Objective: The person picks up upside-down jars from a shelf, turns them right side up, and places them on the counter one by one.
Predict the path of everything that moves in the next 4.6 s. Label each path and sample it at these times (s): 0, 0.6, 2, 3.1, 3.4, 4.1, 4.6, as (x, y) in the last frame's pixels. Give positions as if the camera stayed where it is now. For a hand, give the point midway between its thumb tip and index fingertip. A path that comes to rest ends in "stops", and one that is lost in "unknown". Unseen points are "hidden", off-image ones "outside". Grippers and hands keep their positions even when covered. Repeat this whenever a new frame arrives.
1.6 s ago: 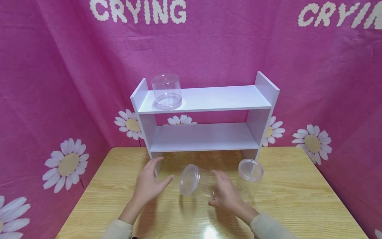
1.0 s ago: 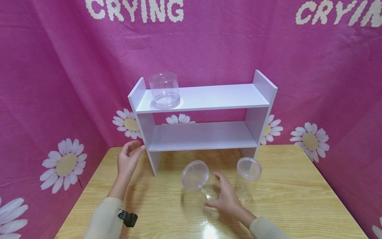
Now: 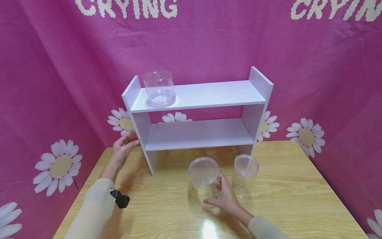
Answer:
right hand: (211, 183) (212, 184) (214, 182) (205, 141) (194, 112) (166, 80) (162, 78)

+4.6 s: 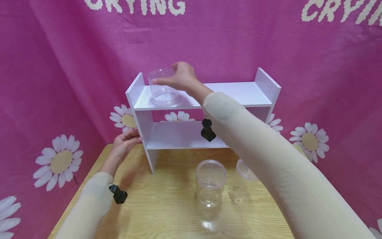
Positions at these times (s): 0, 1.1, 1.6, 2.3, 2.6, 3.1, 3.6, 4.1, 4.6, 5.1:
short clear plastic jar with lid: (164, 86) (187, 119) (196, 141) (194, 162) (192, 164) (190, 164) (188, 166) (188, 168) (189, 167) (188, 165)
left hand: (145, 134) (145, 147) (157, 159) (186, 164) (186, 165) (186, 165) (182, 165) (184, 166) (186, 161) (182, 155)
right hand: (167, 76) (193, 110) (203, 132) (203, 151) (203, 152) (206, 152) (201, 159) (194, 166) (197, 167) (197, 165)

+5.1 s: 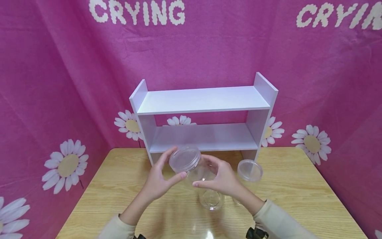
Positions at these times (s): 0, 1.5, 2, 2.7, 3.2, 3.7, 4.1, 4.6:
short clear plastic jar with lid: (190, 167) (176, 178) (176, 184) (177, 188) (177, 189) (177, 192) stops
left hand: (184, 157) (175, 171) (176, 178) (177, 181) (176, 182) (177, 184) stops
right hand: (198, 167) (250, 140) (269, 136) (263, 132) stops

